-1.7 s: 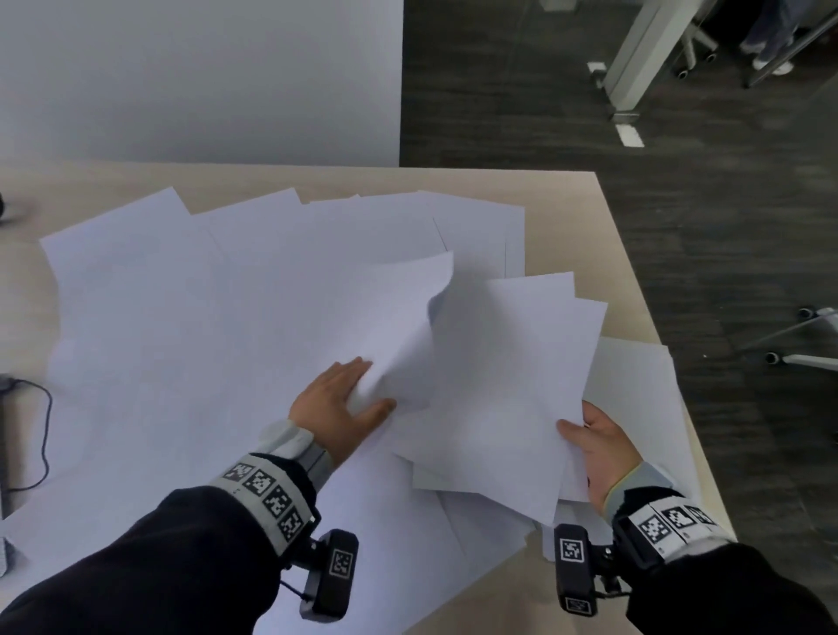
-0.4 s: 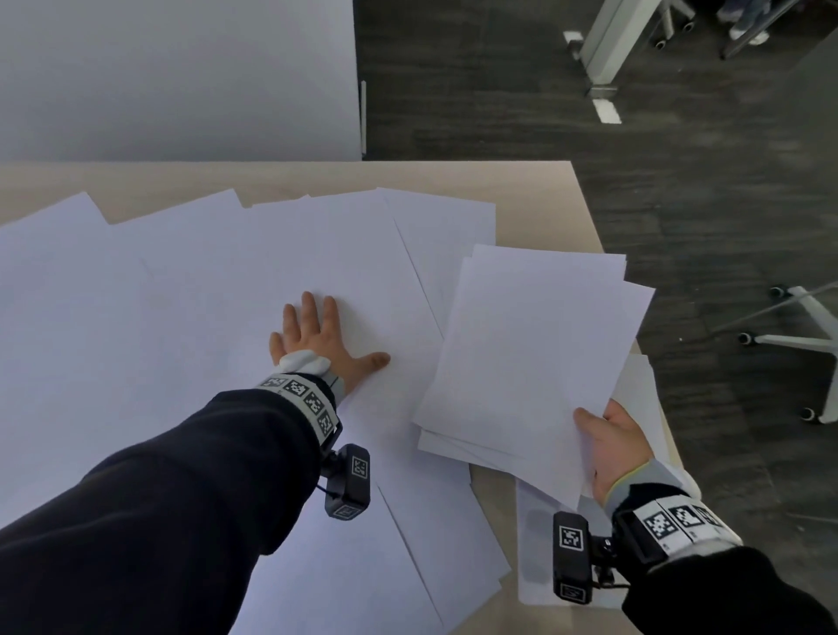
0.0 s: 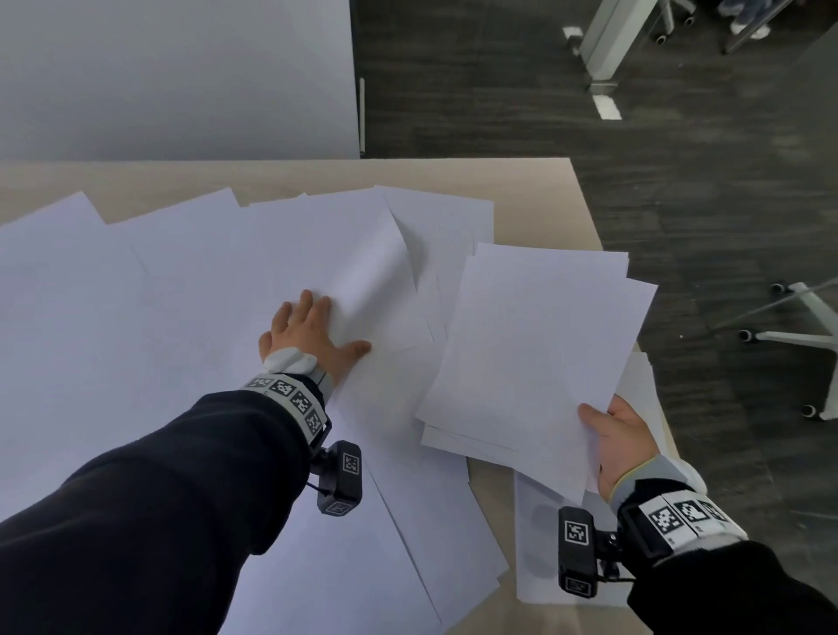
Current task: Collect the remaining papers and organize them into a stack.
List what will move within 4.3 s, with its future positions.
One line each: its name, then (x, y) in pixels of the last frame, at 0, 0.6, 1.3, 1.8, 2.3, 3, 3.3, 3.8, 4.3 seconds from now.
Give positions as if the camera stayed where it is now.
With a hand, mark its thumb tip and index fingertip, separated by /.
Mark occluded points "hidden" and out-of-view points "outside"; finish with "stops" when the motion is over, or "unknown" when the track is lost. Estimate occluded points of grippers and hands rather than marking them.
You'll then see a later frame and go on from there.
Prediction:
bunch of white paper sheets: (534, 364) (475, 421) (467, 443) (493, 429) (494, 452) (460, 519) (460, 477) (505, 445) (568, 461)
left hand: (366, 340)/(326, 298) (451, 440)/(421, 385) (432, 588)/(375, 481) (404, 613)/(318, 516) (331, 565)/(289, 531) (503, 594)/(457, 497) (412, 499)/(321, 448) (417, 509)/(410, 445) (493, 440)/(500, 427)
right hand: (578, 408)/(573, 392) (539, 455)/(529, 433) (522, 476)/(515, 460) (555, 471)/(547, 453) (561, 494)/(552, 477) (510, 533)/(502, 513) (537, 523)/(528, 514) (561, 505)/(572, 507) (639, 491)/(629, 458)

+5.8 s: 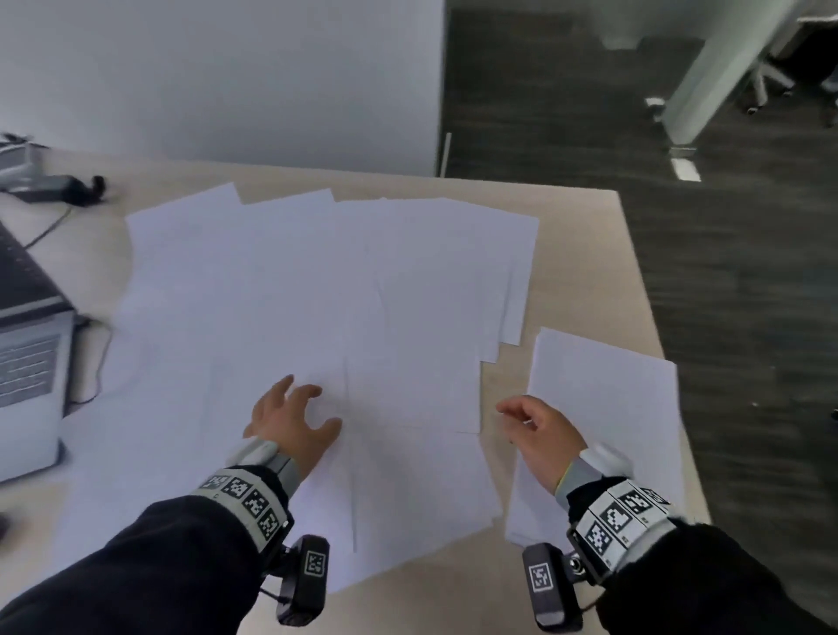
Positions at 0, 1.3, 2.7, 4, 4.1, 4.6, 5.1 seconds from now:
bunch of white paper sheets: hidden (369, 366) (391, 342) (417, 451) (426, 424) (605, 381) (606, 389)
left hand: (337, 418)/(319, 389) (241, 403)/(222, 350) (213, 369)/(189, 325) (386, 366)/(343, 310) (396, 362)/(354, 318) (556, 364)/(553, 329) (555, 376)/(560, 374)
right hand: (504, 415)/(495, 408) (386, 338)/(379, 339) (399, 325)/(397, 317) (474, 436)/(460, 421) (501, 425)/(487, 407) (662, 445)/(664, 430) (707, 455)/(711, 435)

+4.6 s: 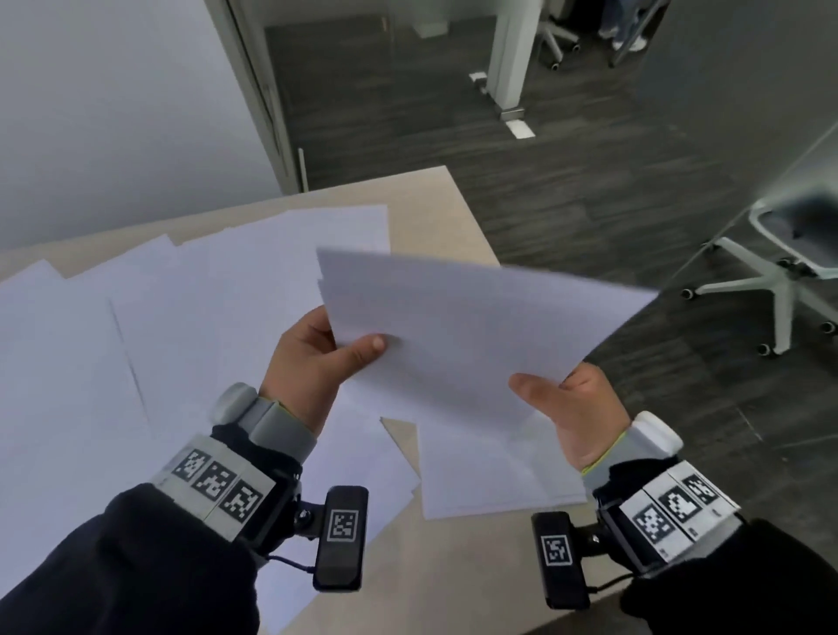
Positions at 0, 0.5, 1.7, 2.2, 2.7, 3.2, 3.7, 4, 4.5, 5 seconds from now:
bunch of white paper sheets: (465, 340) (490, 345) (488, 406) (443, 426) stops
bunch of white paper sheets: hidden hidden hidden (300, 354) (291, 356) (262, 332) (226, 320) (269, 301) (280, 293) (344, 316)
left hand: (384, 346)/(379, 314) (418, 353)/(423, 349) (434, 415)/(430, 410) (268, 425)/(236, 387) (271, 439)/(244, 385) (212, 380)/(218, 380) (197, 347)/(201, 352) (218, 327)/(225, 329) (212, 329)/(218, 329) (255, 372)/(261, 364)
right hand: (513, 380)/(506, 367) (555, 374)/(552, 355) (559, 408)/(557, 394) (407, 385)/(401, 381) (346, 372)/(349, 362) (334, 355)/(326, 349) (375, 280)/(385, 271) (371, 276)/(381, 269) (356, 296)/(350, 290) (451, 317)/(443, 312)

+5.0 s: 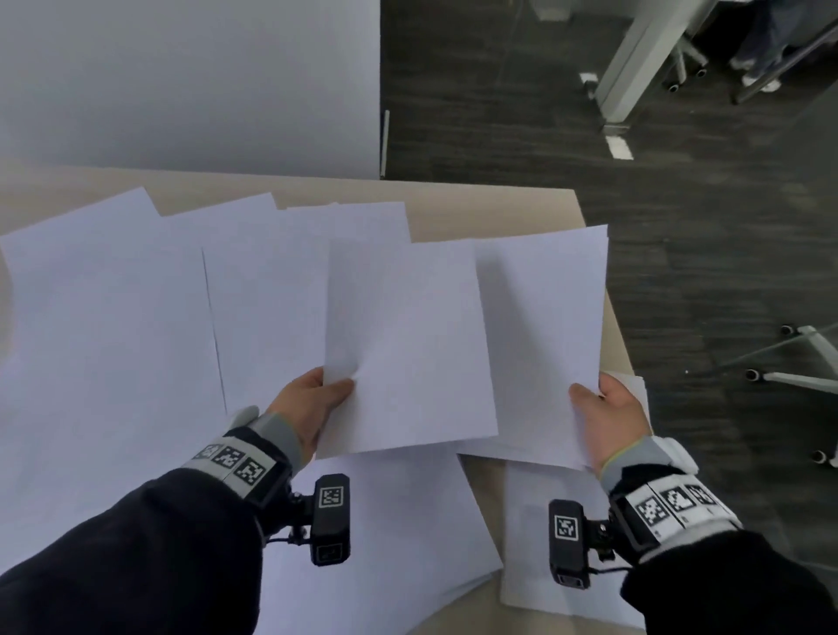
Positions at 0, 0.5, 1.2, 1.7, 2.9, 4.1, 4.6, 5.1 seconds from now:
bunch of white paper sheets: (452, 347) (552, 446) (611, 471) (645, 530) (583, 500) (598, 454) stops
left hand: (349, 386)/(355, 377) (470, 450)/(472, 442) (540, 521)/(552, 474) (594, 533)/(618, 501) (526, 502)/(524, 469) (341, 566)/(315, 461) (314, 604)/(339, 542) (331, 564)/(342, 480)
right hand: (577, 387)/(566, 377) (653, 505)/(641, 495) (667, 569)/(665, 548) (724, 566)/(710, 533) (683, 534)/(676, 503) (442, 467)/(447, 450) (431, 461)/(432, 464) (427, 469)/(444, 452)

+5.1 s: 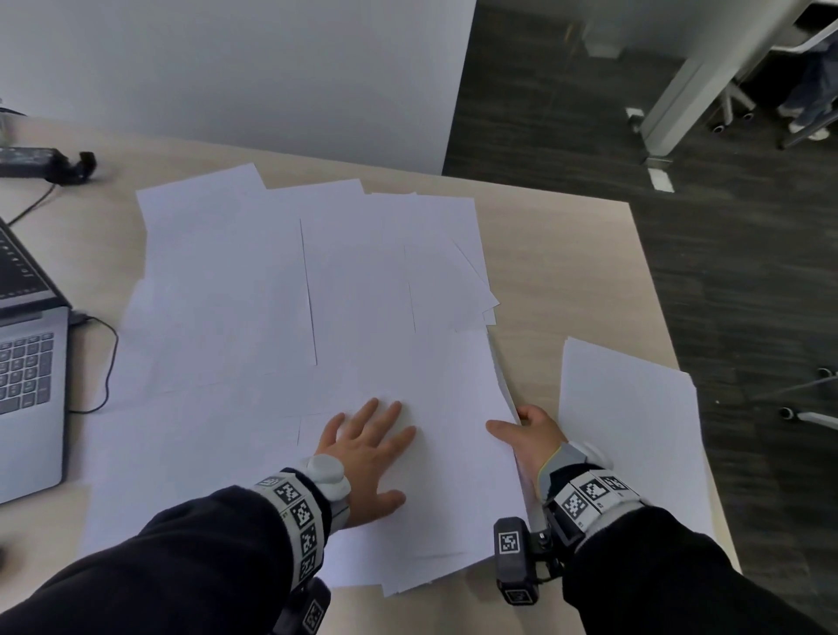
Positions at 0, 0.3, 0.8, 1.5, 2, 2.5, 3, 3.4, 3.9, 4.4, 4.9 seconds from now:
bunch of white paper sheets: (445, 452) (440, 457) (512, 449) (515, 409) (488, 416) (496, 418) (537, 411) (524, 429) (505, 432) (476, 437) (444, 446)
left hand: (402, 490)/(413, 422) (404, 462)/(410, 407) (393, 429)/(366, 367) (398, 394)/(366, 341) (472, 437)/(451, 388) (444, 497)/(418, 390) (428, 516)/(409, 404) (420, 457)/(397, 397) (421, 531)/(407, 412) (417, 484)/(401, 409) (425, 494)/(428, 418)
right hand: (488, 423)/(500, 413) (495, 441)/(497, 431) (566, 441)/(563, 433) (556, 419)/(555, 406) (539, 379)/(529, 394) (539, 427)/(535, 417) (584, 427)/(578, 417) (570, 441)/(565, 431) (541, 445)/(538, 433) (516, 446)/(512, 433) (463, 423)/(461, 424)

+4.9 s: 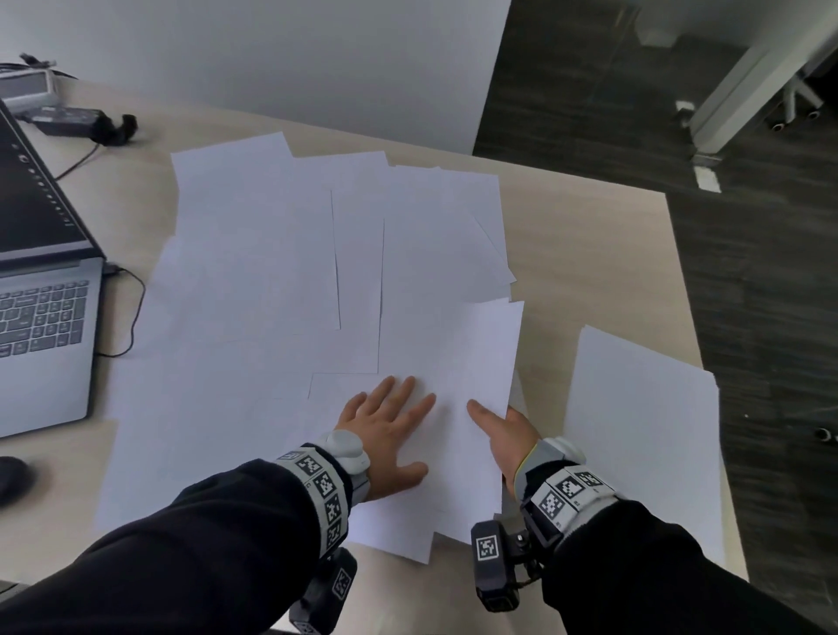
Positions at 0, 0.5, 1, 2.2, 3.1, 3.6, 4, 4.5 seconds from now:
bunch of white paper sheets: (445, 419) (423, 392) (388, 362) (371, 316) (448, 409) (495, 363) (532, 323) (564, 343)
left hand: (422, 463)/(431, 390) (343, 360)/(323, 306) (330, 398)/(330, 337) (306, 315)/(276, 275) (387, 353)/(383, 350) (447, 330)/(427, 337) (483, 332)/(477, 313) (500, 344)/(492, 306)
right hand: (466, 398)/(465, 400) (445, 382)/(450, 378) (413, 334)/(414, 344) (430, 339)/(427, 329) (491, 417)/(490, 406) (548, 408)/(542, 388) (579, 395)/(575, 376) (603, 386)/(602, 359)

